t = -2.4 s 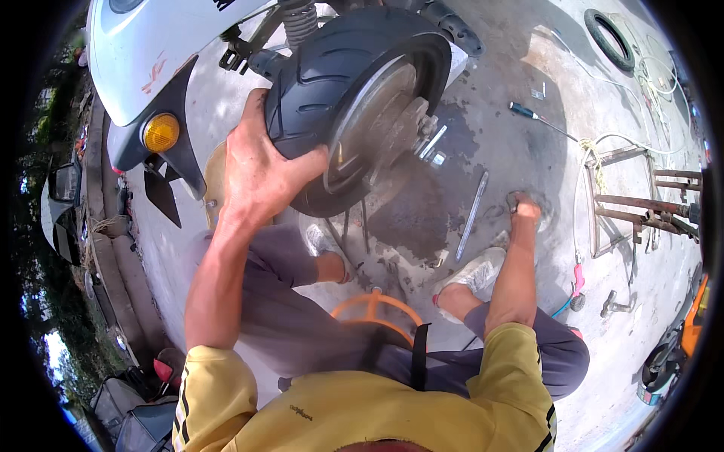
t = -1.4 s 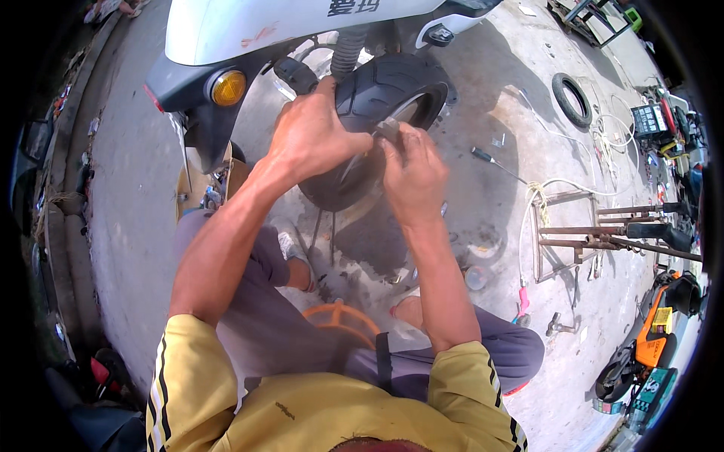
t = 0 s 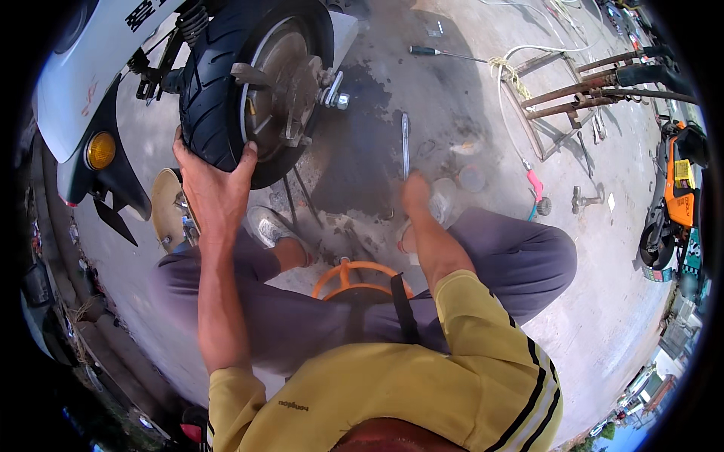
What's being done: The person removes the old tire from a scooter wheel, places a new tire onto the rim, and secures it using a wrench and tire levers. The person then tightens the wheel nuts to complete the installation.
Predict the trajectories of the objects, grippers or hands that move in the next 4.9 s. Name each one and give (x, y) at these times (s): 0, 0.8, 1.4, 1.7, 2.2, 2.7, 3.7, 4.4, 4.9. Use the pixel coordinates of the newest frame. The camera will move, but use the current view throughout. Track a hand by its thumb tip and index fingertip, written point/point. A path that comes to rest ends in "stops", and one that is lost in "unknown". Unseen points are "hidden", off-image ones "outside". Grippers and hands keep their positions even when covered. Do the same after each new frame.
scooter wheel with black tire: (258, 90) (260, 88) (257, 87) (256, 85) (255, 89) (257, 90) (257, 107) (250, 100) (262, 82)
shiny curved tire lever: (405, 147) (408, 142) (373, 143) (350, 143) (307, 146) (322, 179) (282, 227) (272, 248) (225, 237)
left hand: (248, 142)/(181, 126) (263, 157)/(214, 153) (261, 159)/(221, 154) (262, 157)/(221, 152) (260, 160)/(224, 153) (258, 161)/(220, 151) (278, 186)/(209, 164) (275, 167)/(199, 123) (233, 152)/(185, 115)
right hand: (402, 180)/(411, 176) (451, 180)/(446, 163) (337, 155)/(339, 159) (325, 148)/(327, 149) (341, 154)/(341, 146) (350, 201)/(352, 191) (292, 247)/(278, 255) (521, 216)/(532, 196) (478, 277)/(486, 274)

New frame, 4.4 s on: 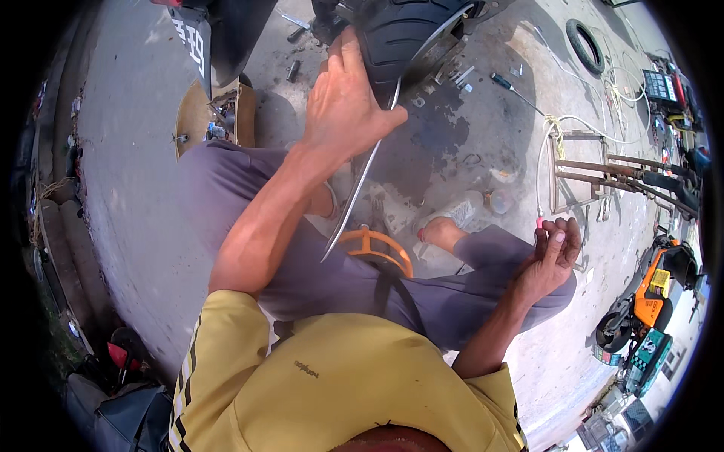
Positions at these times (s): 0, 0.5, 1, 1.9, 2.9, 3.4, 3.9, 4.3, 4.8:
scooter wheel with black tire: (407, 40) (409, 37) (404, 35) (407, 34) (396, 38) (391, 35) (398, 42) (392, 42) (404, 35)
shiny curved tire lever: (363, 177) (289, 141) (280, 149) (294, 165) (347, 160) (348, 162) (345, 165) (330, 162) (358, 139)
dark flat tire lever: hidden (464, 270) (458, 260) (515, 267) (479, 112) (452, 116) (430, 120) (381, 161) (355, 153)
left hand: (392, 107)/(341, 30) (352, 74)/(319, 16) (345, 68)/(316, 16) (351, 85)/(316, 21) (365, 122)/(310, 66) (376, 126)/(318, 67) (390, 118)/(346, 60) (359, 115)/(310, 61) (373, 95)/(323, 35)
right hand: (561, 231)/(569, 221) (473, 287)/(479, 287) (444, 267)/(450, 269) (525, 264)/(519, 258) (474, 130)/(473, 114) (425, 105)/(427, 108) (445, 142)/(453, 140) (384, 172)/(383, 172) (353, 169)/(340, 172)

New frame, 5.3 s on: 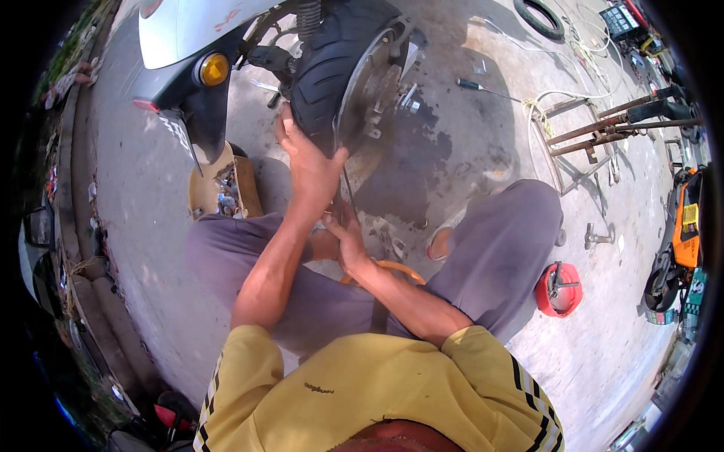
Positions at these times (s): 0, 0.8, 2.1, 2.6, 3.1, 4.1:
shiny curved tire lever: (336, 141) (326, 166) (346, 212) (342, 208) (341, 207) (327, 215)
dark flat tire lever: (348, 194) (346, 197) (390, 209) (418, 148) (411, 106) (394, 169)
left hand: (339, 141)/(282, 107) (331, 178)/(316, 161) (330, 154)/(349, 183) (329, 154)/(345, 190) (329, 155)/(345, 192) (323, 157)/(330, 195)
right hand: (325, 215)/(331, 197) (307, 232)/(338, 193) (379, 222)/(380, 209) (446, 164)/(448, 154) (376, 140)/(377, 140) (400, 181)/(412, 183)

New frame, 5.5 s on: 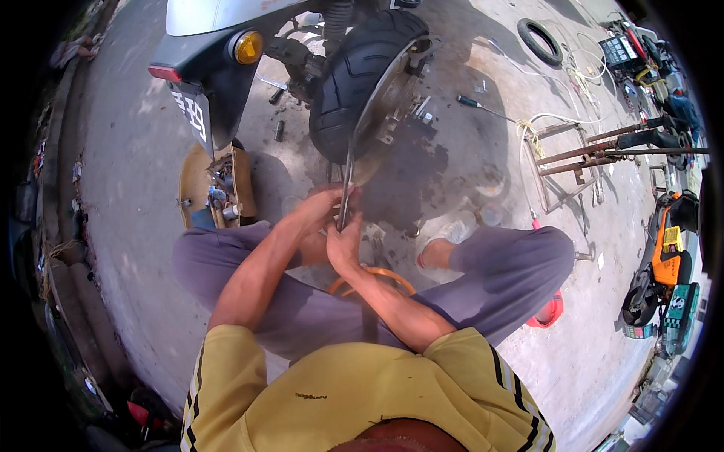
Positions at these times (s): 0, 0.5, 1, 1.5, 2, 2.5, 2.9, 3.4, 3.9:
shiny curved tire lever: (340, 203) (354, 199) (352, 206) (338, 224) (337, 223) (337, 226) (334, 225) (330, 219) (335, 193)
dark flat tire lever: (346, 203) (356, 207) (356, 212) (426, 172) hidden hidden hidden (410, 175) (368, 195)
left hand: (348, 184)/(354, 192) (365, 187)/(360, 194) (362, 197)/(358, 198) (354, 189)/(350, 186) (352, 191)/(349, 189) (354, 189)/(350, 189) (352, 186)/(349, 188) (346, 187)/(343, 188) (338, 196)/(332, 193)
right hand: (329, 215)/(347, 203) (341, 224)/(364, 202) (347, 240)/(360, 228) (446, 205)/(446, 184) (409, 144)/(410, 148) (393, 132)/(395, 136) (405, 160)/(403, 156) (414, 180)/(426, 176) (367, 198)/(366, 211)

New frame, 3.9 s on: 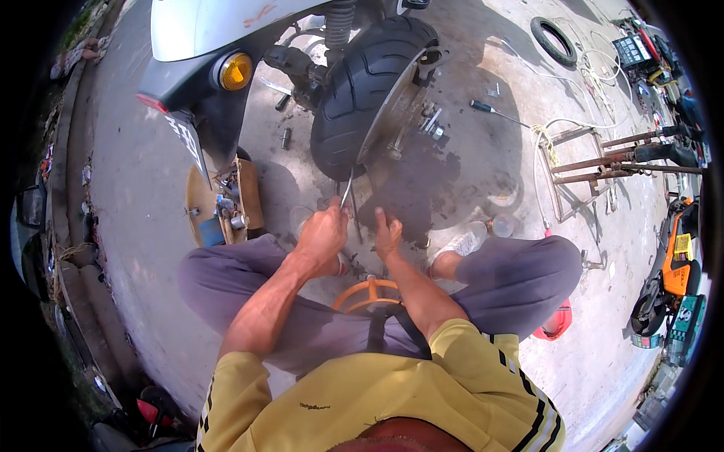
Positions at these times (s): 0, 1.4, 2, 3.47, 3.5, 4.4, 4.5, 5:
shiny curved tire lever: (342, 209) (362, 213) (424, 204) hidden hidden (406, 188) (387, 197) (357, 198)
dark flat tire lever: (377, 206) (350, 224) (352, 247) (358, 248) (358, 247) (342, 237) (334, 237) (329, 225)
left hand: (344, 213)/(338, 209) (370, 195)/(376, 196) (363, 192)/(363, 200) (367, 193)/(367, 200) (367, 192)/(367, 200) (355, 202)/(353, 209) (349, 209)/(347, 214) (340, 206)/(337, 207)
right hand: (376, 209)/(375, 222) (346, 234)/(355, 232) (453, 238)/(448, 210) (413, 175)/(408, 171) (416, 179)/(409, 174) (409, 201)/(415, 206) (386, 213)/(389, 218) (355, 215)/(357, 232)

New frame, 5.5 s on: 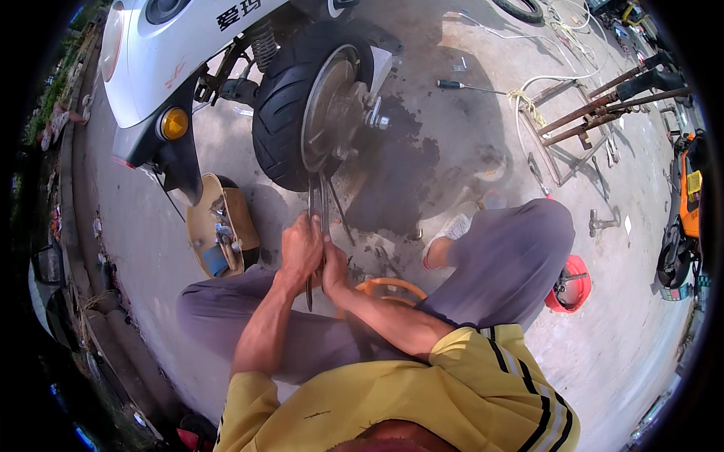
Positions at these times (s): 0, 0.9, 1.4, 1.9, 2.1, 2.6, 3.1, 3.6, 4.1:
shiny curved tire lever: (325, 215) (323, 222) (316, 220) (316, 220) (320, 220) (326, 215) (330, 216) (334, 224) (334, 245)
dark flat tire lever: (310, 240) (316, 229) (309, 227) (308, 228) (312, 233) (320, 228) (326, 229) (326, 232) (330, 251)
left hand: (314, 218)/(314, 220) (312, 138)/(261, 129) (301, 133)/(246, 119) (295, 111)/(245, 96) (300, 110)/(245, 98) (314, 177)/(284, 156) (313, 166)/(281, 151) (329, 180)/(276, 151) (328, 189)/(301, 168)
right hand: (328, 237)/(313, 249) (298, 244)/(304, 253) (293, 247)/(300, 256) (296, 249)/(302, 253) (299, 244)/(307, 250) (309, 238)/(311, 242) (313, 241)/(331, 223) (334, 232)/(326, 235) (337, 232)/(332, 237)

